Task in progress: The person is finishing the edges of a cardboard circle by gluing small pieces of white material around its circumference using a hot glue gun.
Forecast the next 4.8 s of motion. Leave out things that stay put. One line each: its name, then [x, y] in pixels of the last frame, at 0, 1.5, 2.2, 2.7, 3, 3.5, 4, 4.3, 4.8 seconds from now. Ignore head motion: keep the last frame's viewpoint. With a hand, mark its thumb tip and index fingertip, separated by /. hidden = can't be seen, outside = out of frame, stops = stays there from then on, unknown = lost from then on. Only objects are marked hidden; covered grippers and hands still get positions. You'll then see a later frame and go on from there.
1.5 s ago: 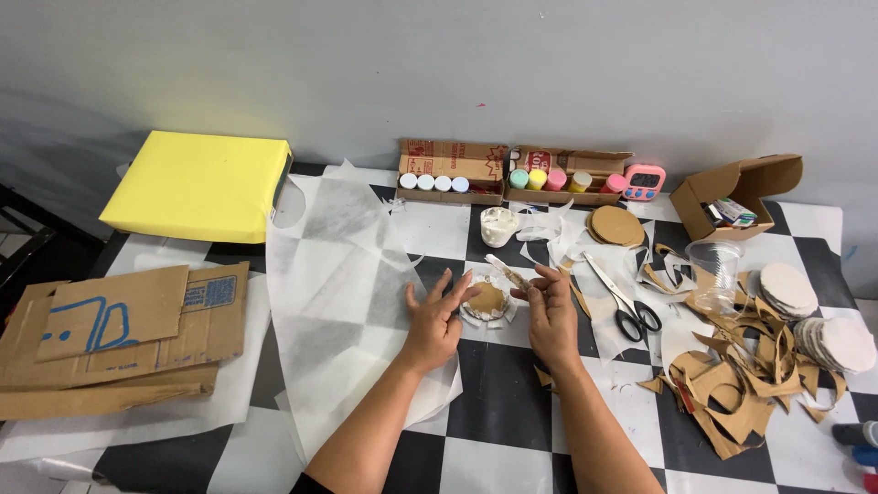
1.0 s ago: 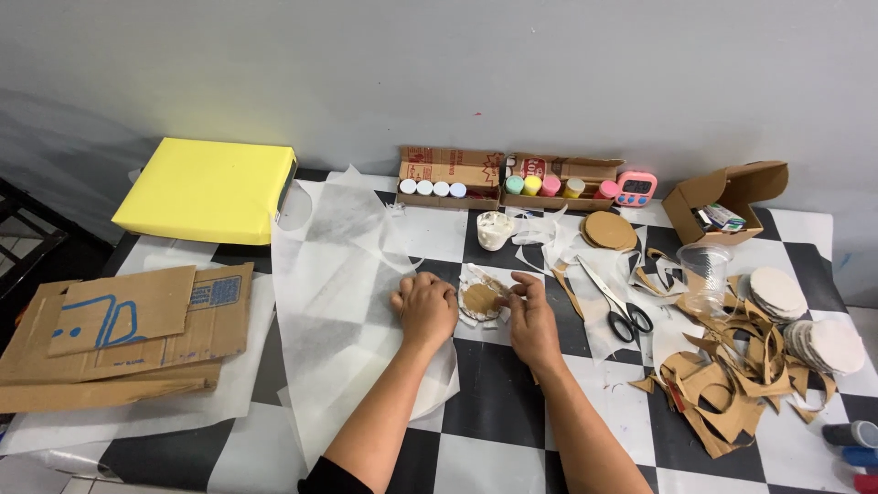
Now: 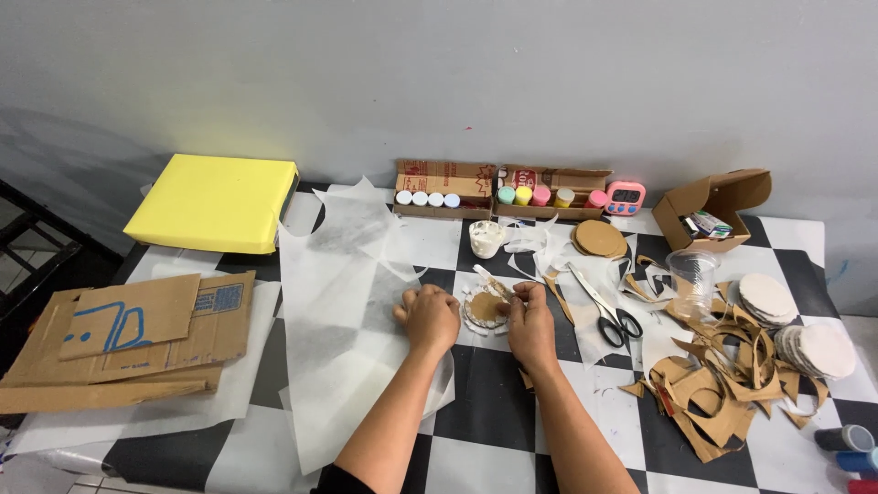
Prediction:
cardboard strip glue applicator: [497, 284] [520, 274] [525, 270] [504, 287] [501, 291] [508, 291] [510, 283] [518, 281] [507, 285]
left hand: [452, 305]/[455, 308] [460, 297]/[458, 303] [465, 301]/[452, 281] [455, 307]/[461, 292] [460, 310]/[465, 295] [459, 312]/[466, 295] [459, 313]/[466, 296] [454, 306]/[459, 293] [454, 308]/[460, 292]
right hand: [519, 304]/[515, 290] [542, 297]/[537, 285] [546, 290]/[544, 277] [519, 288]/[523, 282] [514, 293]/[518, 287] [520, 295]/[522, 290] [527, 292]/[526, 284] [536, 286]/[531, 284] [520, 291]/[518, 286]

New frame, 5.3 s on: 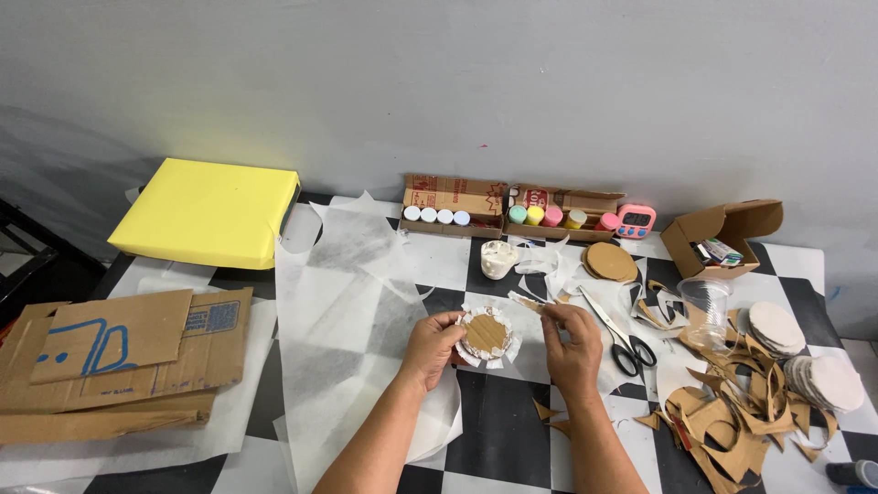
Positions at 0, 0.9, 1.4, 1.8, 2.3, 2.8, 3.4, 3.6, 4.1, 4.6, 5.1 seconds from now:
cardboard circle with white fringe: [486, 333] [486, 348] [486, 348] [483, 340] [485, 342] [487, 365] [486, 370] [485, 370] [486, 369] [486, 345] [469, 314]
cardboard strip glue applicator: [530, 303] [521, 316] [523, 315] [516, 319] [526, 314] [515, 330] [513, 331] [517, 327] [520, 322] [535, 305] [534, 301]
left hand: [465, 334]/[470, 317] [467, 341]/[477, 324] [467, 341]/[477, 324] [464, 333]/[471, 317] [465, 335]/[473, 318] [469, 349]/[484, 334] [474, 355]/[490, 338] [472, 353]/[490, 338] [472, 352]/[490, 335] [470, 333]/[476, 314] [453, 321]/[449, 311]
right hand: [545, 314]/[543, 307] [538, 319]/[535, 312] [539, 319]/[535, 313] [535, 321]/[530, 316] [540, 317]/[537, 311] [527, 331]/[524, 325] [526, 332]/[521, 327] [532, 331]/[529, 322] [537, 329]/[532, 320] [552, 315]/[551, 305] [543, 317]/[536, 316]

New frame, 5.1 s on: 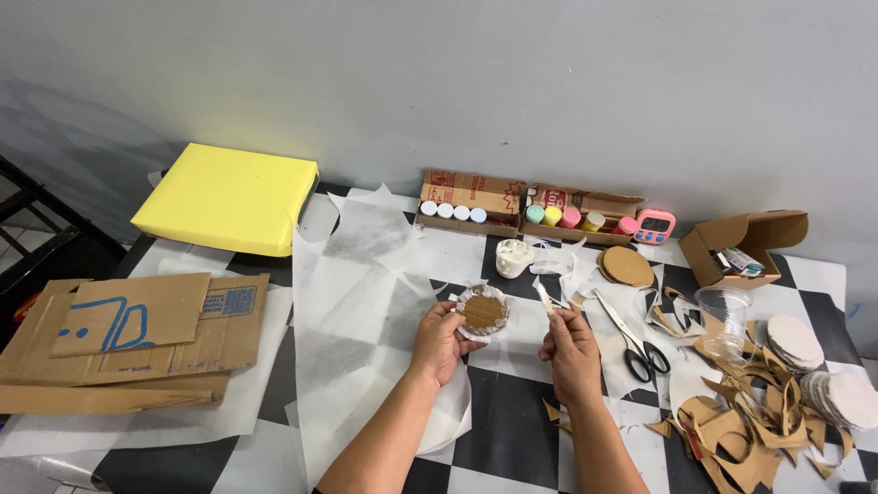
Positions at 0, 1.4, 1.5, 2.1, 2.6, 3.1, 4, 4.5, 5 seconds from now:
cardboard circle with white fringe: [481, 312] [470, 291] [469, 291] [476, 292] [474, 294] [472, 301] [483, 307] [488, 309] [491, 312]
cardboard strip glue applicator: [547, 302] [510, 324] [513, 324] [507, 327] [527, 324] [529, 324] [542, 309] stops
left hand: [465, 317]/[461, 307] [469, 313]/[463, 293] [469, 312]/[463, 293] [473, 315]/[470, 297] [472, 314]/[470, 293] [469, 319]/[466, 301] [477, 325]/[477, 308] [480, 326]/[481, 316] [484, 329]/[488, 316]
right hand: [556, 318]/[548, 317] [521, 333]/[527, 322] [525, 332]/[530, 322] [519, 333]/[525, 325] [543, 330]/[547, 325] [546, 329]/[550, 324] [555, 319]/[561, 312] stops

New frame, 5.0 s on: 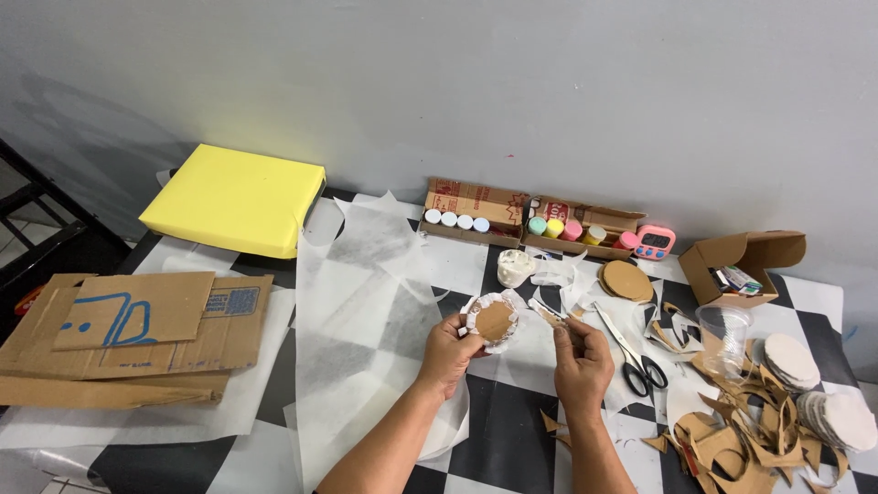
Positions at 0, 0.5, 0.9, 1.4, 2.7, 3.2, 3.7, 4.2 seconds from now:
cardboard circle with white fringe: [492, 321] [496, 330] [493, 348] [485, 354] [489, 362] stops
cardboard strip glue applicator: [547, 316] [571, 313] [557, 323] [531, 333] [519, 333] stops
left hand: [485, 338]/[489, 325] [477, 340]/[483, 315] [478, 337]/[476, 306] [479, 335]/[468, 300] [485, 342]/[477, 303] stops
right hand: [561, 330]/[568, 323] [568, 328]/[574, 325] [553, 341]/[561, 335] [548, 345]/[547, 333] [534, 339]/[538, 334] stops

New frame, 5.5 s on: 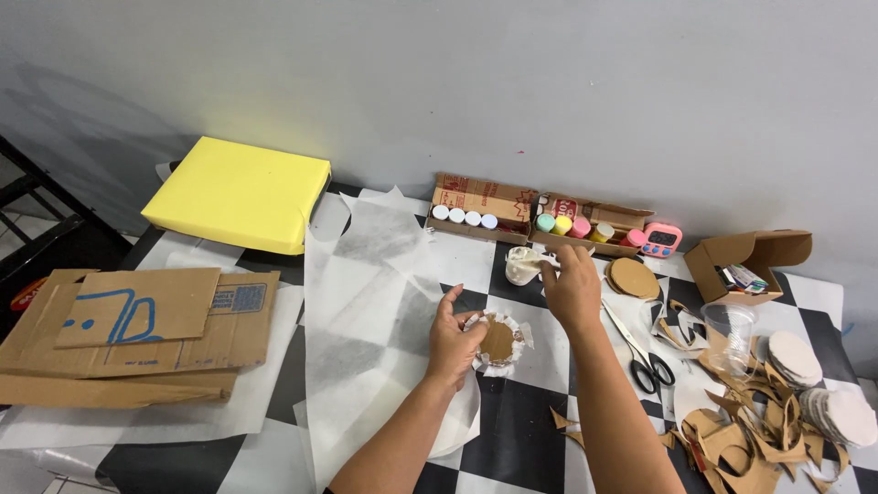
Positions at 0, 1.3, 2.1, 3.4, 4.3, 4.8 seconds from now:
left hand: [487, 328]/[460, 285] [489, 326]/[456, 283] [500, 346]/[481, 296] [504, 351]/[489, 292] stops
right hand: [543, 264]/[550, 254] [524, 337]/[520, 342] [531, 340]/[528, 343] [535, 337]/[530, 343] [535, 342]/[530, 344] [543, 339]/[532, 348]

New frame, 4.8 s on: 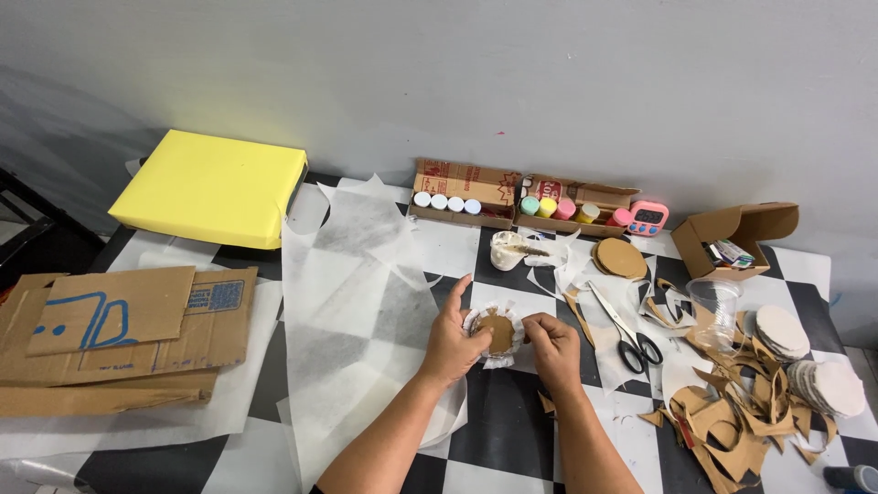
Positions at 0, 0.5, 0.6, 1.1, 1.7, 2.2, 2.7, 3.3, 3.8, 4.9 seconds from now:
cardboard circle with white fringe: [494, 333] [496, 337] [497, 339] [503, 359] [498, 351] [500, 350] [499, 358] [496, 347] [501, 372] [496, 333]
left hand: [489, 334]/[472, 276] [491, 337]/[475, 276] [491, 340]/[477, 279] [499, 355]/[497, 286] [490, 347]/[484, 283] [492, 343]/[486, 277] [494, 355]/[486, 288] [495, 337]/[475, 274] [497, 373]/[502, 297] [490, 335]/[467, 270]
right hand: [529, 322]/[518, 332] [526, 324]/[515, 324] [541, 317]/[519, 318] [524, 335]/[519, 344] [515, 332]/[513, 335] [515, 341]/[515, 326] [538, 337]/[507, 330] [516, 354]/[503, 327] [535, 326]/[508, 337] [520, 331]/[538, 292]

